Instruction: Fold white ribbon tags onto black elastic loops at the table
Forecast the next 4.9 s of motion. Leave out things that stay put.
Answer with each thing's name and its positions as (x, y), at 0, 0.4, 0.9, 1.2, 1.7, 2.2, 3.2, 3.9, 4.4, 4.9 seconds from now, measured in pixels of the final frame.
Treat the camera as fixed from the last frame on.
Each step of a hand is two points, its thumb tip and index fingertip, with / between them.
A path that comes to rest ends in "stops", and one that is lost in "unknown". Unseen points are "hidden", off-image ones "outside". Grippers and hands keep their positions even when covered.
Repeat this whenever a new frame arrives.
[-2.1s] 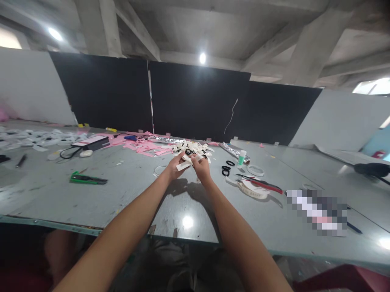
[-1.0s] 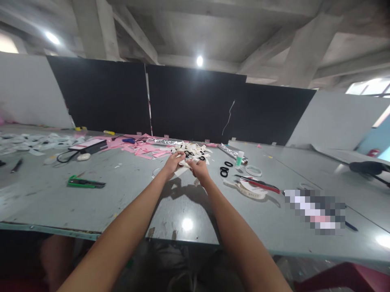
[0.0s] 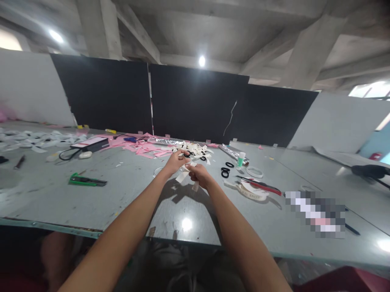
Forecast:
white ribbon: (186, 171) (188, 166) (193, 163) (192, 164) (193, 162) (195, 159) (195, 158) (196, 156) stops
left hand: (191, 160)/(188, 155) (187, 153)/(187, 156) (189, 160)/(192, 157) (190, 161)/(192, 160) (189, 162)/(194, 158) (190, 162)/(196, 161) (198, 161)/(199, 153) (194, 160)/(197, 152) stops
right hand: (186, 166)/(191, 169) (191, 160)/(195, 164) (196, 157)/(200, 162) (194, 159)/(198, 164) (195, 158)/(199, 163) (198, 156)/(198, 158) (199, 154)/(195, 155) (205, 152)/(197, 149) (203, 153)/(195, 151) (207, 149)/(199, 150)

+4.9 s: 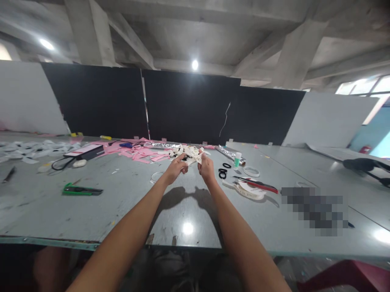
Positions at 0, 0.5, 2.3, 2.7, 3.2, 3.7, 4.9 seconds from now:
white ribbon: (193, 157) (191, 155) (191, 155) (192, 155) (196, 155) (196, 158) (192, 173)
left hand: (188, 165)/(191, 154) (187, 158)/(185, 155) (190, 157)/(190, 152) (190, 153)/(190, 153) (191, 151)/(191, 142) (188, 155)/(189, 154) (195, 169)/(194, 173)
right hand: (203, 151)/(195, 153) (202, 151)/(197, 146) (195, 155)/(193, 150) (199, 154)/(199, 143) (206, 155)/(208, 141) (205, 157)/(202, 152) (195, 169)/(196, 173)

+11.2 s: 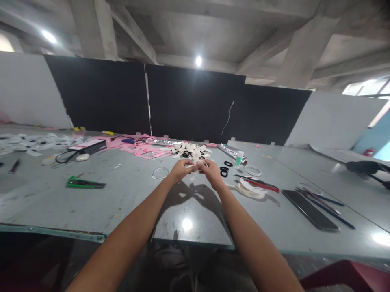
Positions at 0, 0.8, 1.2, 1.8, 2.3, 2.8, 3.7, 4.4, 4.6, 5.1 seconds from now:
white ribbon: (196, 166) (195, 166) (196, 167) (198, 162) (193, 165) (193, 181) stops
thin white tape ring: (161, 173) (161, 173) (161, 173) (161, 173) (161, 173) (161, 173) (185, 165) (182, 165) stops
left hand: (197, 167)/(193, 168) (196, 163)/(190, 164) (200, 166)/(196, 167) (197, 164)/(191, 166) (189, 161)/(188, 155) (189, 177)/(186, 171) (186, 170)/(184, 170) (189, 171)/(188, 174) (188, 171)/(187, 174) (187, 167)/(189, 171)
right hand: (200, 161)/(198, 163) (194, 165)/(196, 168) (197, 162)/(198, 167) (209, 159)/(208, 156) (199, 165)/(198, 162) (200, 183)/(200, 177) (189, 169)/(191, 156) (191, 168)/(191, 166) (191, 169)/(189, 165) (196, 163)/(193, 167)

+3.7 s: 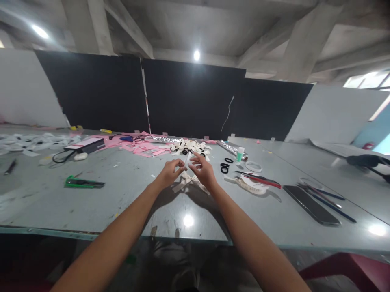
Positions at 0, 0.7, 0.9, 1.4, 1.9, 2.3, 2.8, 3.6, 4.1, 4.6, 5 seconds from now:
white ribbon: (190, 181) (190, 181) (190, 181) (190, 181) (191, 176) (189, 174) (189, 172) (191, 167) (187, 167) stops
thin white tape ring: (185, 162) (182, 162) (180, 163) (182, 164) (165, 172) (165, 172) (165, 172) (165, 172) hidden hidden hidden
right hand: (190, 167)/(192, 153) (192, 165)/(191, 164) (191, 166)/(189, 162) (197, 160)/(193, 164) (194, 169)/(194, 164) (193, 170)/(190, 168) (193, 170)/(194, 166) (195, 164)/(196, 159) (191, 165)/(189, 169) stops

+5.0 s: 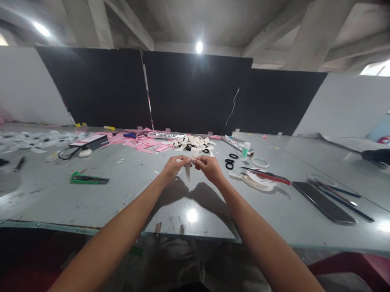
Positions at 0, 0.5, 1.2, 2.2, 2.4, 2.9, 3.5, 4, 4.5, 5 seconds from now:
white ribbon: (191, 161) (191, 161) (194, 156) (192, 160) (192, 158) stops
left hand: (191, 159)/(190, 165) (192, 159)/(190, 164) (194, 158)/(191, 159) (192, 158)/(191, 160) (192, 159)/(192, 160) (192, 158)/(193, 160) (191, 158)/(191, 160) (189, 153)/(189, 157) (186, 154)/(191, 154) (190, 155)/(190, 157)

